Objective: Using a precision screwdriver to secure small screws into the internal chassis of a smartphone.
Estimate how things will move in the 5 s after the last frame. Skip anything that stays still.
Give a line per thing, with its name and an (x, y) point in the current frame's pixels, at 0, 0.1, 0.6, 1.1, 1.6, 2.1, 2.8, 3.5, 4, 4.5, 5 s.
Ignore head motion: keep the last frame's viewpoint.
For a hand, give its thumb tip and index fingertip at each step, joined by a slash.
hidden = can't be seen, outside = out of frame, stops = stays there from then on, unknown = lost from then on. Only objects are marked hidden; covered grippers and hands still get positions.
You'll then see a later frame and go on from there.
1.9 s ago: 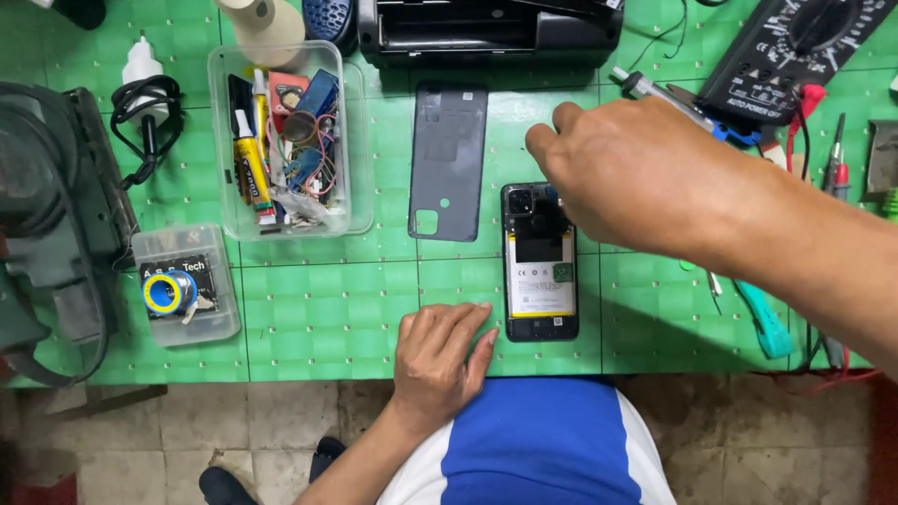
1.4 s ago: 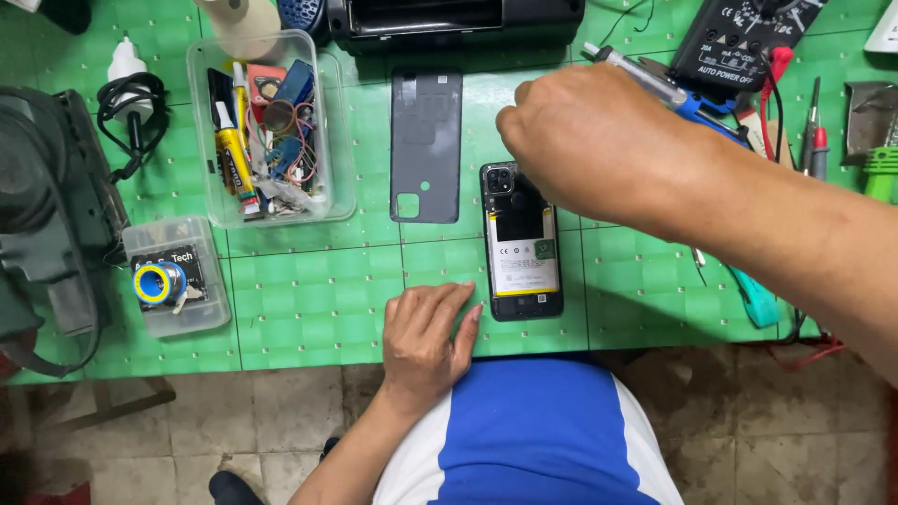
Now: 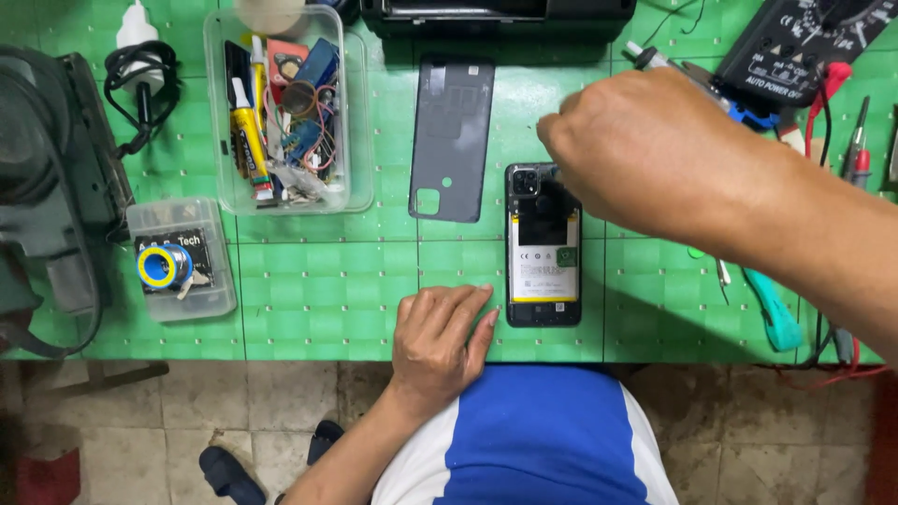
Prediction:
black smartphone with exposed battery: (543, 245) (543, 245) (543, 245) (543, 245) (543, 245) (543, 245) (543, 245) (549, 240) (547, 230) (551, 225) (531, 230)
blue precision screwdriver: hidden hidden hidden hidden hidden (665, 142) (629, 135) (645, 137) (699, 225) (707, 245) (707, 267)
left hand: (493, 307)/(487, 288) (494, 307)/(489, 290) (495, 300)/(491, 280) (492, 300)/(490, 281) (493, 300)/(489, 282) (498, 300)/(491, 276) (500, 265)/(488, 244) (599, 278)/(503, 194) (578, 255)/(527, 168) (538, 260)/(562, 156) (509, 257)/(584, 166)
right hand: (589, 156)/(595, 158) (598, 163)/(603, 174) (600, 164)/(592, 189) (610, 168)/(583, 169) (625, 165)/(608, 179) (660, 145)/(665, 127) (621, 128)/(614, 115) (632, 130)/(630, 117) (689, 223)/(696, 203) (695, 243)/(703, 223) (708, 264)/(700, 248)

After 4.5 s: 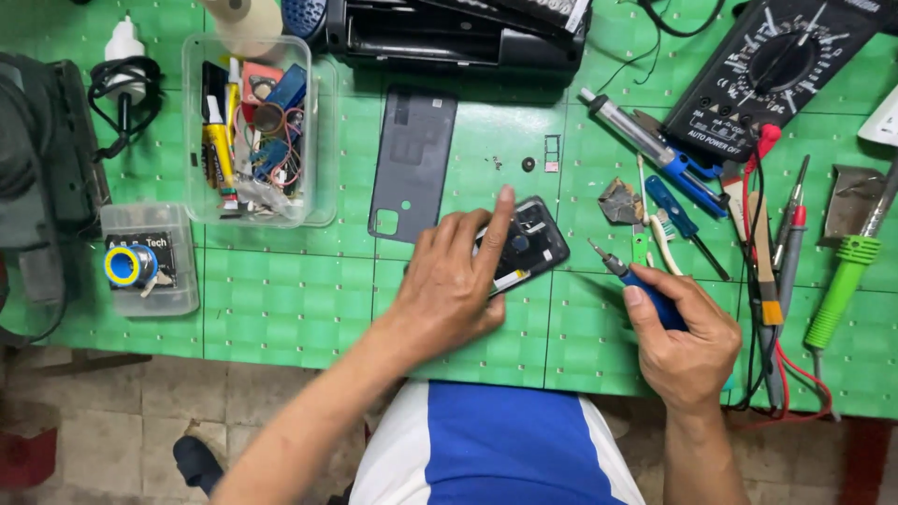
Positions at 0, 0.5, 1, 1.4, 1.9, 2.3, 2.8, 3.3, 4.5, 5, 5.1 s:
black smartphone with exposed battery: (502, 255) (480, 260) stops
blue precision screwdriver: (641, 289) (641, 309) (581, 336) (573, 346) (569, 353) (570, 355) (573, 352) (615, 288) (585, 263) (564, 260) (563, 258)
left hand: (488, 288)/(503, 196) (457, 284)/(520, 208) (516, 320)/(528, 303) (517, 305)/(530, 302) (516, 308)/(524, 316) (514, 309)/(522, 317) (516, 311)/(523, 317) (451, 328)/(453, 320) (387, 312)/(370, 275) stops
right hand: (630, 286)/(640, 268) (642, 307)/(638, 290) (586, 338)/(579, 322) (578, 345)/(572, 331) (573, 357)/(571, 336) (574, 358)/(572, 340) (574, 354)/(572, 338) (623, 307)/(612, 280) (627, 272)/(585, 255) (670, 263)/(619, 282) (571, 271)/(623, 279)

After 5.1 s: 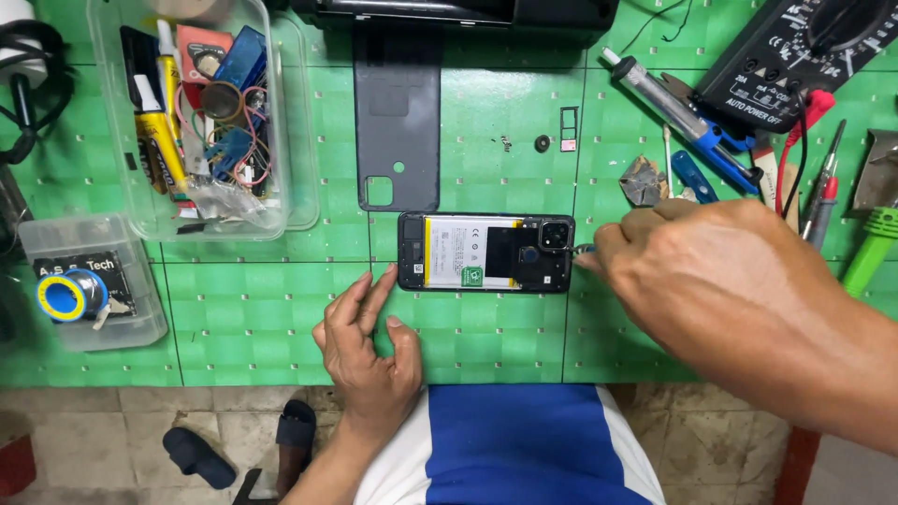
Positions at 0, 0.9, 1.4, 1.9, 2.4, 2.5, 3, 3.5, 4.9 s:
blue precision screwdriver: (588, 251) (597, 254) (600, 255) (589, 253) (587, 254) (584, 254) hidden hidden (577, 186)
left hand: (389, 319)/(369, 284) (391, 320)/(368, 282) (394, 320)/(371, 281) (392, 317)/(373, 280) (393, 319)/(374, 282) (393, 319)/(373, 282) (396, 315)/(374, 281) (399, 314)/(376, 280) (486, 272)/(432, 207)
right hand: (598, 266)/(657, 273) (668, 255)/(654, 260) (613, 279)/(645, 248) (680, 269)/(644, 270) (679, 264)/(636, 263) (670, 268)/(631, 267) (646, 260)/(631, 275) (643, 263)/(620, 282) (579, 188)/(580, 170)

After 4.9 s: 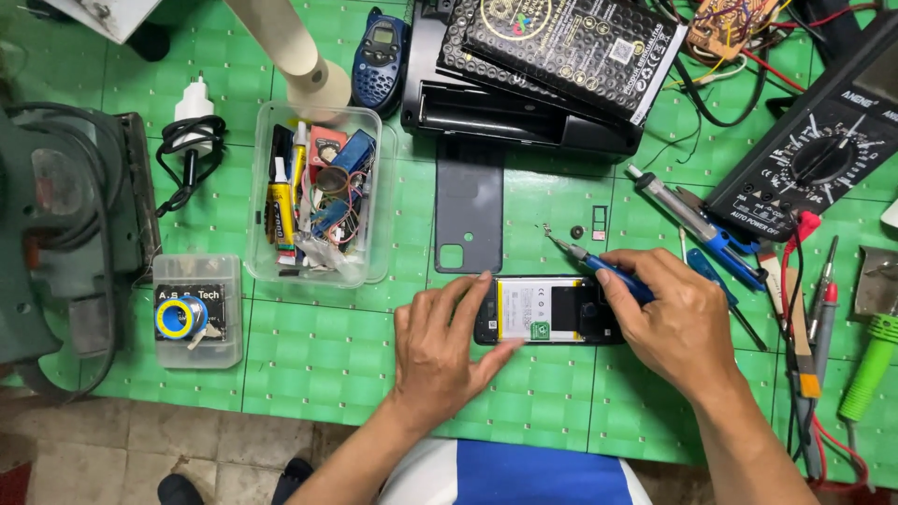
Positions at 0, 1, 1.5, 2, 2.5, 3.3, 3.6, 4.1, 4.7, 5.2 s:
blue precision screwdriver: (605, 271) (611, 272) (631, 277) (688, 338) (619, 403) (603, 412) (602, 409) (600, 406) (605, 400) (604, 398)
left hand: (524, 335)/(485, 276) (539, 234)/(535, 233) (539, 232)/(535, 221) (492, 202)/(495, 189) (535, 365)/(543, 351) (538, 354)/(546, 355) (536, 349)/(545, 356) stops
right hand: (606, 273)/(607, 258) (609, 270)/(608, 263) (629, 277)/(627, 263) (682, 338)/(684, 322) (614, 410)/(620, 390) (601, 416)/(605, 400) (601, 416)/(607, 398) (599, 411)/(605, 394) (604, 408)/(612, 392) (605, 407)/(610, 389)

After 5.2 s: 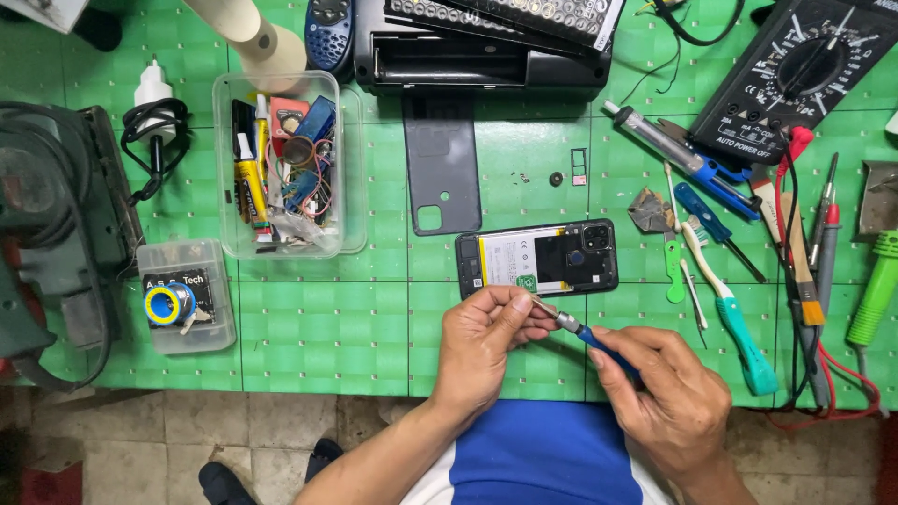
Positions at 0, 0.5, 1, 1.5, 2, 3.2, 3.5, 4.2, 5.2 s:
blue precision screwdriver: (595, 342) (596, 341) (597, 345) (601, 346) (638, 297) (575, 264) hidden hidden hidden
left hand: (527, 298)/(535, 304) (527, 299)/(535, 305) (527, 300)/(535, 306) (531, 304)/(539, 309) (484, 309)/(464, 287) (465, 304)/(447, 281) (460, 305)/(446, 281) (451, 307)/(446, 282) (453, 307)/(446, 283)
right hand: (596, 351)/(601, 333) (597, 351)/(603, 331) (599, 354)/(602, 335) (607, 354)/(605, 334) (649, 304)/(651, 292) (616, 262)/(623, 293) (622, 253)/(603, 270) (646, 256)/(620, 276) (650, 256)/(632, 296)

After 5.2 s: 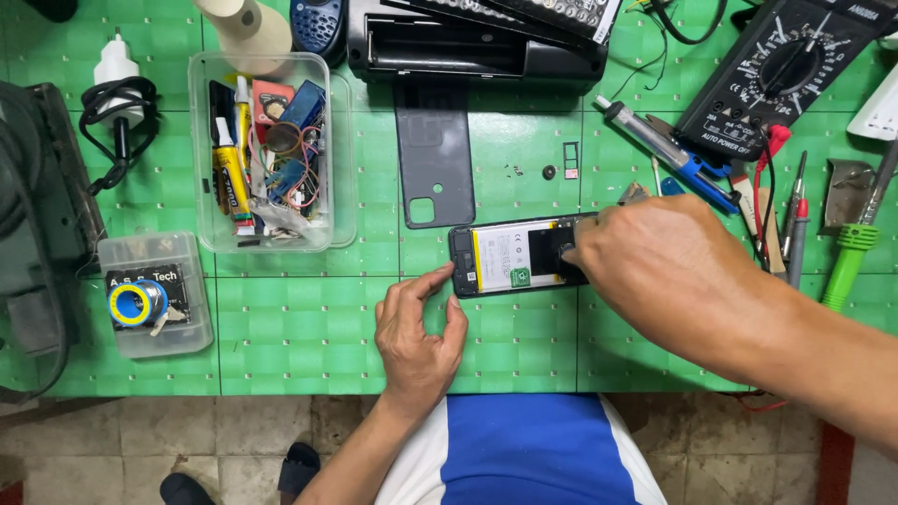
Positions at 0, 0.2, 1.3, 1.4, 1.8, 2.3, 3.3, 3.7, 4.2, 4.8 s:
blue precision screwdriver: hidden hidden hidden hidden (592, 235) (566, 209) (588, 292) (591, 308) (596, 317) (600, 318)
left hand: (451, 299)/(445, 274) (451, 298)/(445, 274) (450, 299)/(446, 274) (450, 299)/(446, 273) (450, 297)/(446, 274) (445, 291)/(445, 271) (491, 252)/(515, 246) (514, 268)/(530, 267) (520, 270)/(530, 275) (529, 274)/(535, 280)
right hand: (648, 245)/(631, 283) (643, 250)/(615, 258) (631, 257)/(604, 263) (630, 252)/(609, 267) (618, 243)/(628, 247) (565, 213)/(563, 191) (581, 297)/(582, 277) (591, 316)/(592, 295) (594, 323)/(595, 303) (605, 322)/(599, 303)

